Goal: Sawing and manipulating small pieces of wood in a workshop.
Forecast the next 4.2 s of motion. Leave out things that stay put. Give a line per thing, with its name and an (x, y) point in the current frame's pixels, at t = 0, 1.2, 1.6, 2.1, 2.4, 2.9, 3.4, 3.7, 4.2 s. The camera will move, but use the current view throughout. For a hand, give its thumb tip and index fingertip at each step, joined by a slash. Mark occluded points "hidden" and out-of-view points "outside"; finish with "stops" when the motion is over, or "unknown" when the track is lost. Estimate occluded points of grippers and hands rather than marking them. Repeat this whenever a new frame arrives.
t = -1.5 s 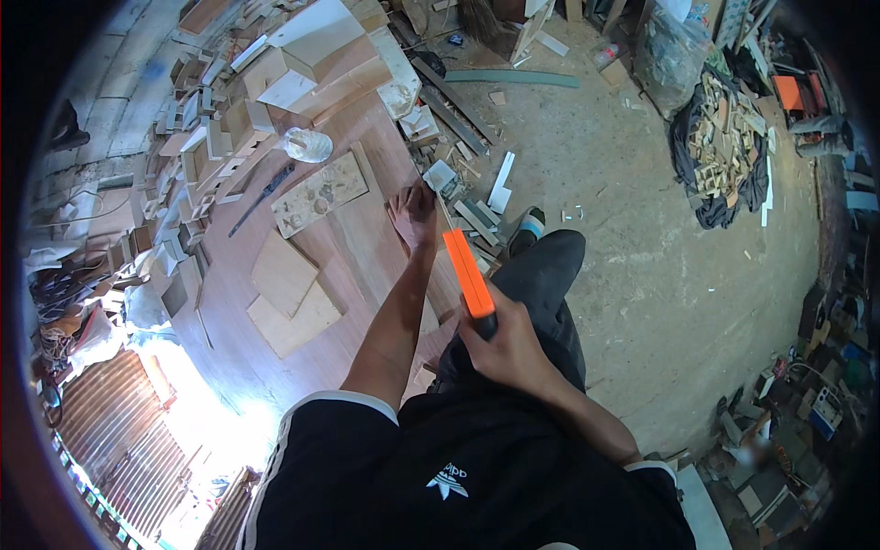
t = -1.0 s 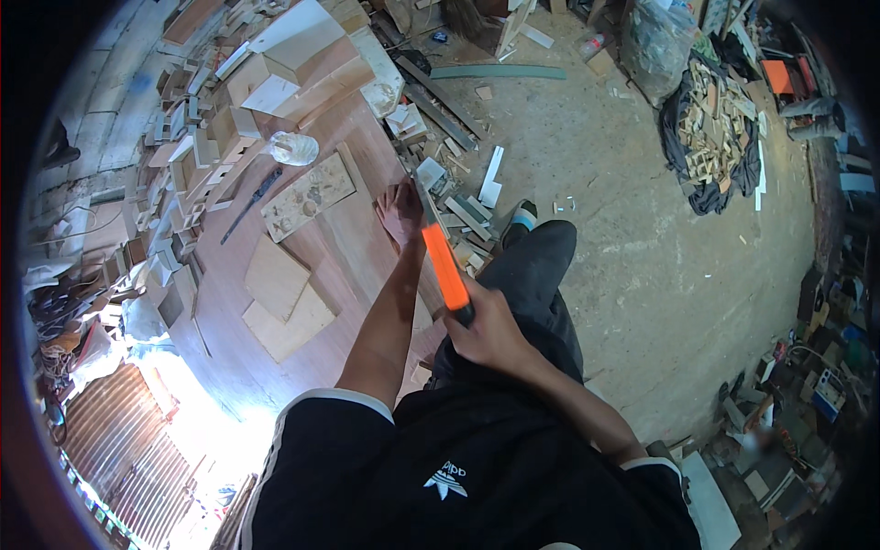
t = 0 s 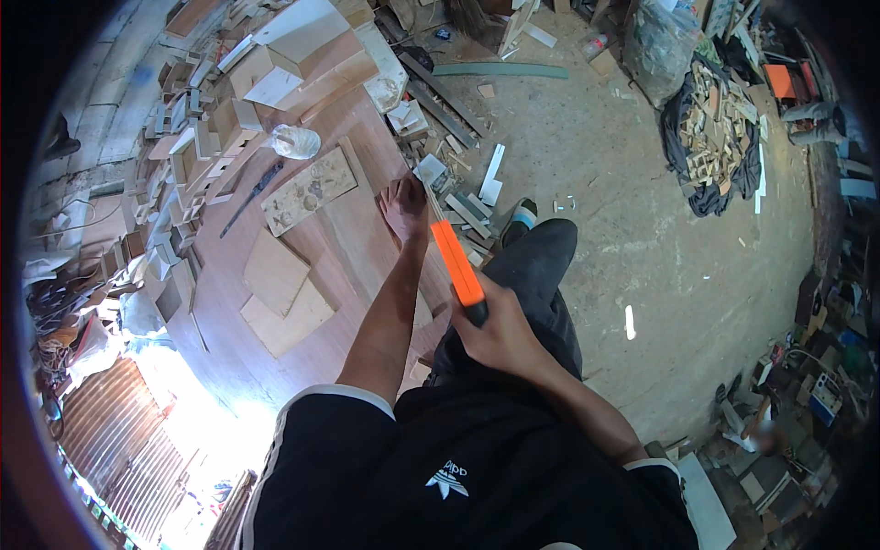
hand saw with orange and black handle: (443, 232) (498, 258) (463, 271) (447, 249) (434, 234) (434, 219) (438, 226) (425, 221) (429, 190)
right hand: (457, 303)/(456, 280) (500, 315)/(506, 302) (478, 354)/(480, 332) (456, 337)/(460, 292) (438, 313)/(445, 280) (450, 299)/(448, 285) (455, 292)/(456, 282) (441, 281)/(441, 266) (437, 257)/(439, 246)

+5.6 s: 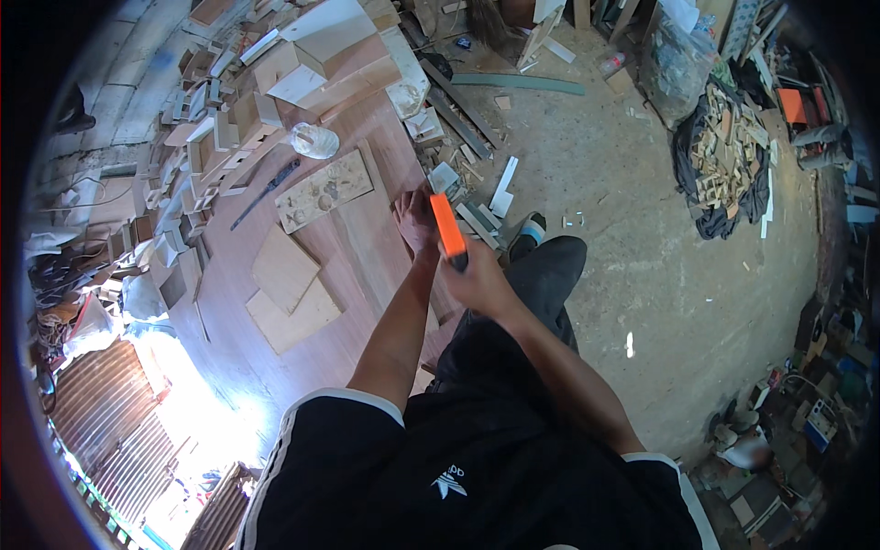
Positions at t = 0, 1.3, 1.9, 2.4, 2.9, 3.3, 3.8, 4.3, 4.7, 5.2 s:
hand saw with orange and black handle: (440, 205) (442, 225) (440, 230) (452, 261) (437, 231) (477, 271) (523, 228) (475, 227) (469, 226) (465, 226)
stack of small plywood pieces: hidden hidden (425, 212) (430, 215) (436, 218) stops
right hand: (445, 269)/(448, 259) (454, 284)/(454, 273) (449, 298)/(450, 284) (453, 330)/(454, 308) (455, 301)/(454, 285) (485, 349)/(485, 333) (496, 270)/(514, 252) (454, 255)/(469, 236) (451, 250)/(468, 230) (453, 250)/(466, 228)

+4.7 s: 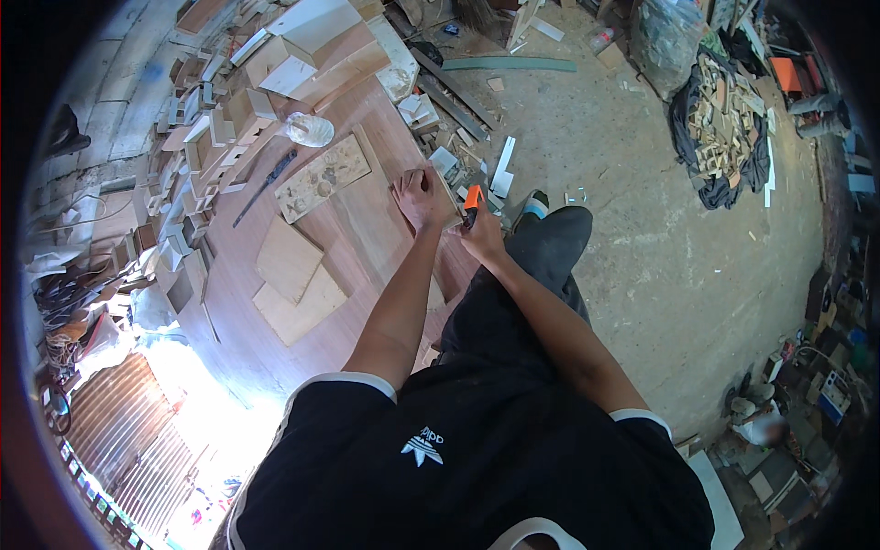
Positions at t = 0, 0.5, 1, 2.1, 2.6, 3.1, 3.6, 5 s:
hand saw with orange and black handle: (472, 201) (468, 201) (467, 200) (484, 208) (468, 226) (462, 232) (452, 198) (450, 184)
right hand: (455, 226)/(471, 205) (457, 227)/(469, 203) (455, 226)/(466, 206) (473, 237)/(486, 221) (486, 301)/(485, 282) (481, 315)/(478, 295) (462, 274)/(462, 262) (464, 254)/(465, 249)

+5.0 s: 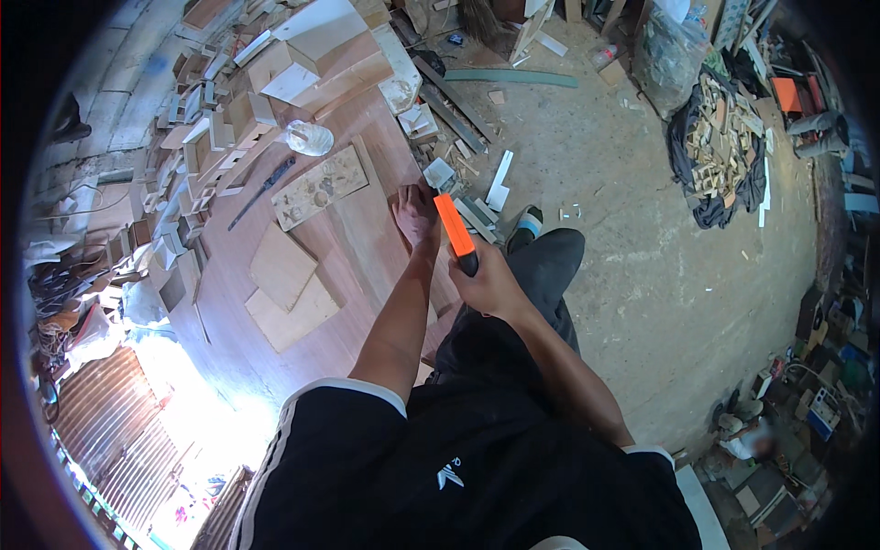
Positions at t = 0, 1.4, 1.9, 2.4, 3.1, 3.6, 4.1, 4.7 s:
hand saw with orange and black handle: (444, 206) (437, 235) (451, 192) (433, 232) (437, 248) (500, 205) (464, 220) (462, 219)
right hand: (455, 276)/(456, 271) (445, 294)/(445, 283) (449, 256)/(453, 250) (441, 291)/(444, 281) (447, 321)/(447, 301) (478, 246)/(489, 232) (444, 246)/(456, 235) (447, 243)/(458, 232)

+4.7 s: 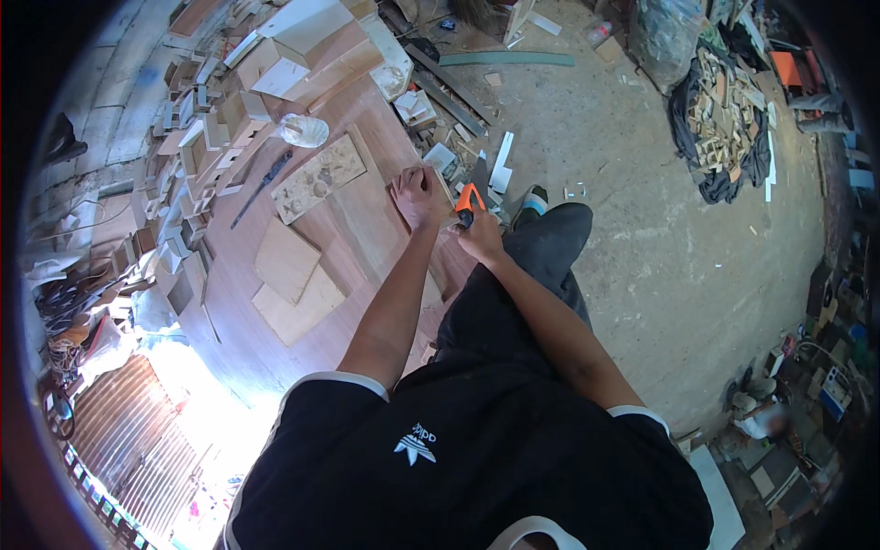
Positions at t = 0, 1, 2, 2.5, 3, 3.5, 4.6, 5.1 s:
hand saw with orange and black handle: (469, 199) (452, 216) (317, 386) (403, 262) (410, 281) (524, 277) stops
stack of small plywood pieces: (437, 194) (424, 190) (366, 210) (376, 213) (365, 212) (374, 206) (499, 267) (500, 270)
left hand: (431, 167)/(427, 172) (443, 190)/(411, 168) (396, 212)/(352, 183) (410, 216)/(360, 185) (400, 209)/(351, 177) (413, 202)/(366, 162) (499, 238)/(490, 206) (498, 239)/(484, 209)
right hand: (455, 224)/(465, 213) (448, 230)/(456, 217) (423, 344)/(410, 312) (406, 319)/(386, 300) (424, 342)/(406, 319) (428, 264)/(423, 254) (508, 320)/(543, 216) (503, 321)/(535, 224)

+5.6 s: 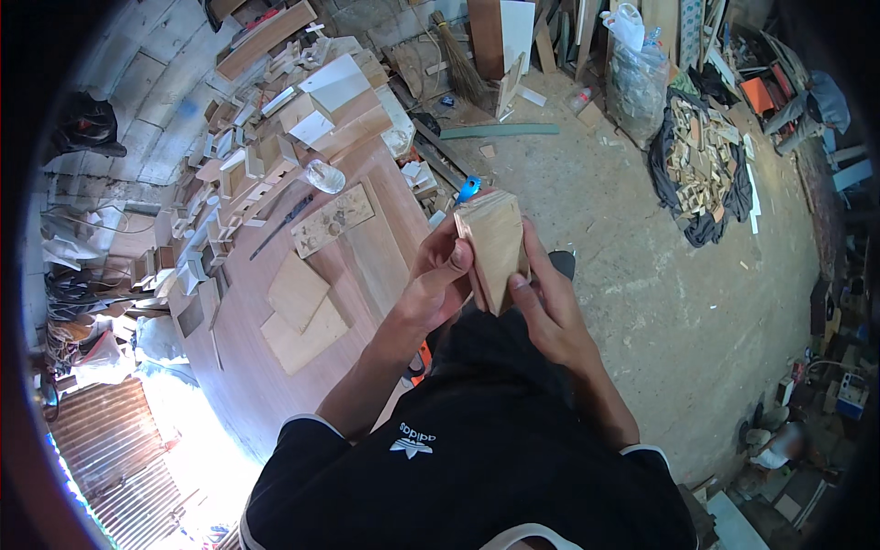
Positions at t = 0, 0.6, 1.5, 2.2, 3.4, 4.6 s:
stack of small plywood pieces: (492, 249) (517, 258) (517, 261) (508, 260) (512, 264) (510, 249)
left hand: (464, 244)/(487, 200) (514, 266)/(504, 205) unknown
right hand: (511, 280)/(527, 216) (512, 296)/(539, 227) (512, 293)/(537, 229) (501, 283)/(523, 231) (505, 289)/(530, 238) (499, 288)/(537, 234)

